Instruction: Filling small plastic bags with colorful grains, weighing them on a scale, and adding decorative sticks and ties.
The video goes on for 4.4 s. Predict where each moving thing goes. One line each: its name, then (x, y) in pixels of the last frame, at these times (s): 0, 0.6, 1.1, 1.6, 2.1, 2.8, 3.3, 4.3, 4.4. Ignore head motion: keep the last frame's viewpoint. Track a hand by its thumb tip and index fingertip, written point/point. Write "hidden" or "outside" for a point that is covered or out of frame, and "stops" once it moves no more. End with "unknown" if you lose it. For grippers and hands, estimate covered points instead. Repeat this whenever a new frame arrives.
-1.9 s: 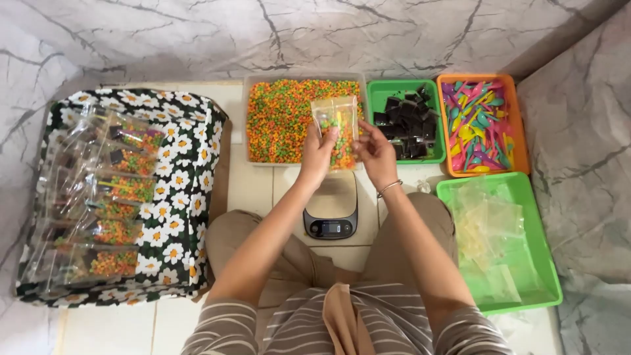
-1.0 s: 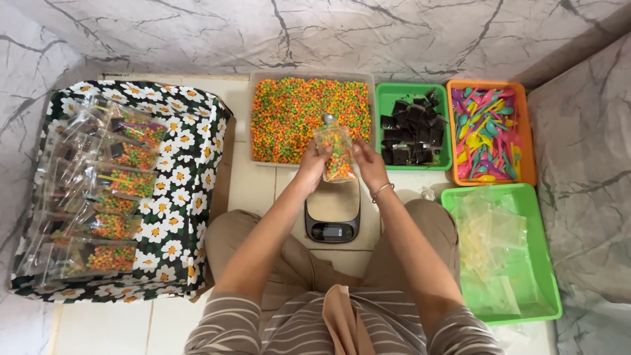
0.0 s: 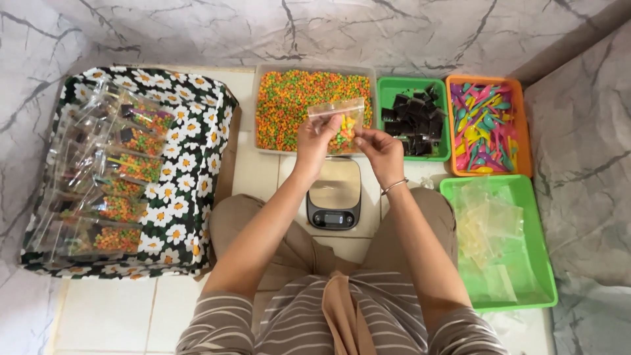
small clear bag of colorful grains: (339, 126) (335, 177) (335, 178) (335, 178) (335, 178) (343, 181) (373, 165) (371, 101) (368, 96)
left hand: (343, 117)/(338, 115) (249, 163)/(247, 157) (249, 163)/(247, 155) (253, 162)/(254, 158) (298, 183)/(299, 174) (333, 178)/(331, 178) (380, 177)/(362, 154) (390, 119)/(356, 79) (391, 117)/(357, 80)
right hand: (354, 142)/(357, 132) (351, 185)/(352, 180) (405, 162)/(407, 164) (443, 176)/(439, 172) (424, 178)/(417, 172) (418, 176)/(412, 171) (387, 175)/(389, 171) (378, 131)/(381, 123) (378, 130)/(379, 124)

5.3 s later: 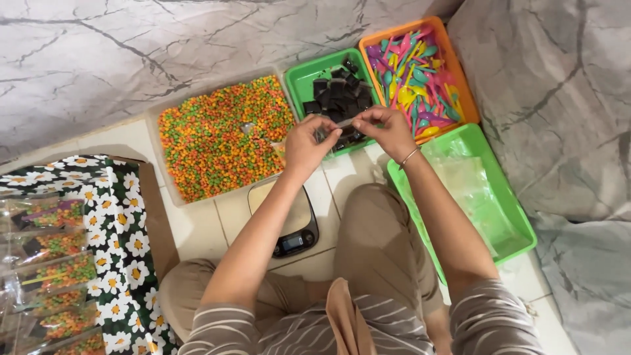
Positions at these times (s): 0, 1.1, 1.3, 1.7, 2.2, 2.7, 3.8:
small clear bag of colorful grains: (283, 150) (321, 208) (306, 216) (269, 203) (314, 226) stops
small dark chocolate sachet: (345, 132) (336, 168) (336, 171) (345, 197) (348, 196) (344, 201) (336, 183)
crumpled white tissue: hidden (342, 159) (355, 172) (350, 184) (365, 203) (354, 185) (374, 190)
left hand: (339, 135)/(335, 132) (336, 160)/(336, 159) (335, 174)/(331, 169) (337, 183)/(336, 176) (339, 195)/(339, 190) (339, 196)/(336, 190) (330, 188)/(327, 185)
right hand: (355, 127)/(356, 121) (338, 172)/(338, 162) (356, 181)/(357, 173) (339, 193)/(338, 163) (343, 211)/(348, 173) (345, 211)/(351, 166) (371, 192)/(364, 178)

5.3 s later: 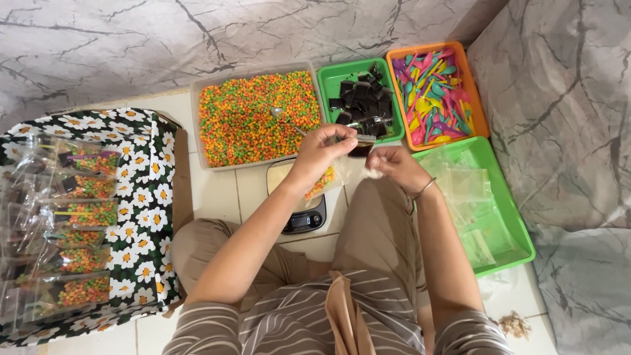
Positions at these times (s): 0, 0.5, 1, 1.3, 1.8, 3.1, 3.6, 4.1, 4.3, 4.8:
small clear bag of colorful grains: (323, 179) (296, 168) (291, 166) (289, 162) (294, 172) (333, 184) (336, 181) (330, 174) (334, 175) (328, 185)
crumpled white tissue: (373, 173) (373, 147) (386, 131) (359, 146) (376, 158) (383, 137) (386, 152) (388, 165) (379, 146) (364, 122)
left hand: (357, 145)/(355, 141) (355, 152)/(352, 149) (354, 152)/(351, 149) (356, 154)/(346, 151) (357, 158)/(353, 156) (353, 143)/(352, 142) (361, 149)/(360, 146) (353, 137)/(351, 137) (356, 143)/(354, 142) (353, 149)/(350, 144)
right hand: (367, 159)/(368, 164) (359, 158)/(363, 145) (378, 141)/(381, 127) (357, 159)/(354, 144) (377, 164)/(379, 155) (391, 149)/(385, 142) (354, 163)/(357, 158) (379, 170)/(381, 166) (386, 164)/(391, 155) (375, 142)/(376, 136)

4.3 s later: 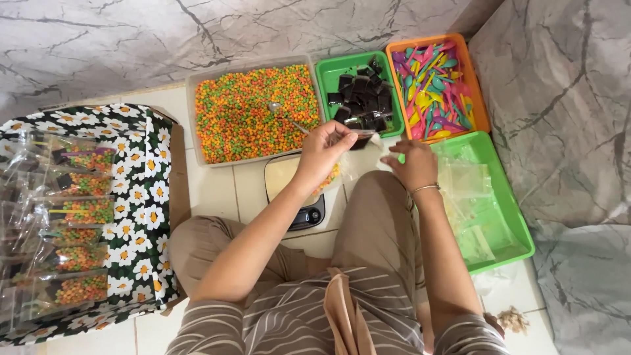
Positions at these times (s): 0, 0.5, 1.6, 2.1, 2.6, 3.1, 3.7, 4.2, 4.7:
small clear bag of colorful grains: (332, 173) (327, 182) (333, 167) (322, 167) (317, 149) (325, 151) (300, 179) (251, 198) (229, 202)
small dark chocolate sachet: (361, 139) (368, 145) (335, 156) (323, 156) (318, 138) (325, 140) (300, 167) (252, 183) (223, 187)
crumpled white tissue: (379, 142) (363, 117) (363, 117) (363, 117) (359, 119) hidden hidden hidden hidden
left hand: (355, 139)/(353, 139) (352, 146)/(349, 140) (333, 145)/(335, 119) (313, 139)/(322, 124) (309, 121)/(316, 111) (315, 124)/(321, 113) (301, 153)/(306, 132) (260, 188)/(250, 182) (217, 180)/(213, 173)
right hand: (386, 161)/(390, 151) (375, 139)/(375, 132) (339, 158)/(341, 155) (360, 139)/(359, 135) (363, 130)/(359, 126) (352, 145)/(360, 124) (312, 170)/(311, 163) (266, 186)/(269, 178) (242, 171)/(239, 160)

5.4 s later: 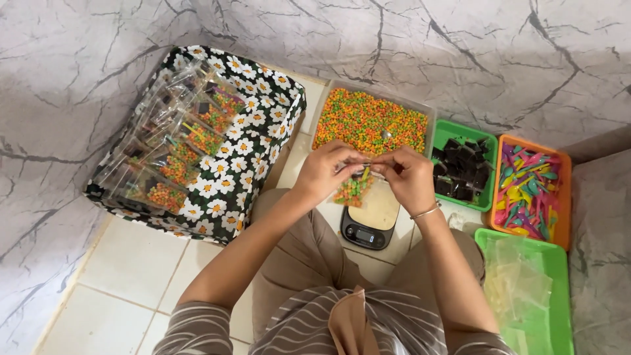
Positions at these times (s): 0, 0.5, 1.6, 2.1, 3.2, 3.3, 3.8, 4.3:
small clear bag of colorful grains: (356, 182) (364, 188) (368, 186) (333, 188) (182, 152) (186, 153) (201, 130) (202, 149)
small dark chocolate sachet: (358, 172) (368, 176) hidden (330, 178) hidden hidden hidden hidden
left hand: (361, 166)/(361, 157) (370, 166)/(366, 157) (370, 172)/(370, 168) (320, 175)/(325, 170) (218, 180)/(213, 155) (217, 179)/(211, 153) (219, 158)/(215, 134) (319, 192)/(326, 185)
right hand: (371, 168)/(375, 161) (380, 175)/(384, 163) (378, 176)/(379, 167) (350, 171)/(349, 162) (311, 234)/(321, 251) (314, 235)/(323, 251) (320, 231)/(328, 247) (366, 240)/(365, 237)

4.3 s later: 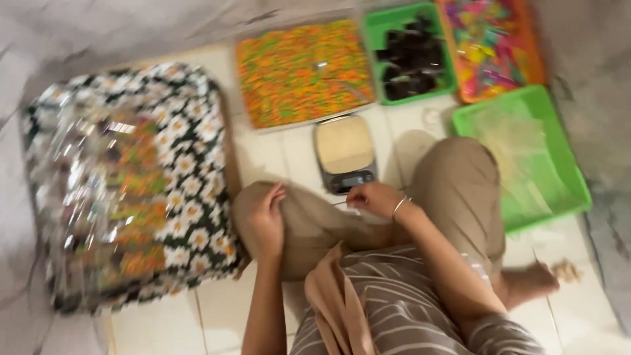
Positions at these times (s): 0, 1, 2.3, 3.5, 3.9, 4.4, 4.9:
empty clear zip bag: hidden hidden (532, 157) (485, 180) (507, 199) (500, 199) (507, 188)
left hand: (279, 195)/(282, 183) (280, 170)/(272, 161) (258, 170)/(253, 159) (526, 211)/(535, 145) (522, 225)/(540, 167) (493, 208)/(540, 170) (472, 196)/(548, 157)
right hand: (354, 205)/(351, 200) (515, 174)/(522, 170) (526, 166)/(538, 169) (481, 191)/(478, 179) (509, 202)/(516, 193) (510, 204)/(516, 195) (518, 190)/(527, 183)

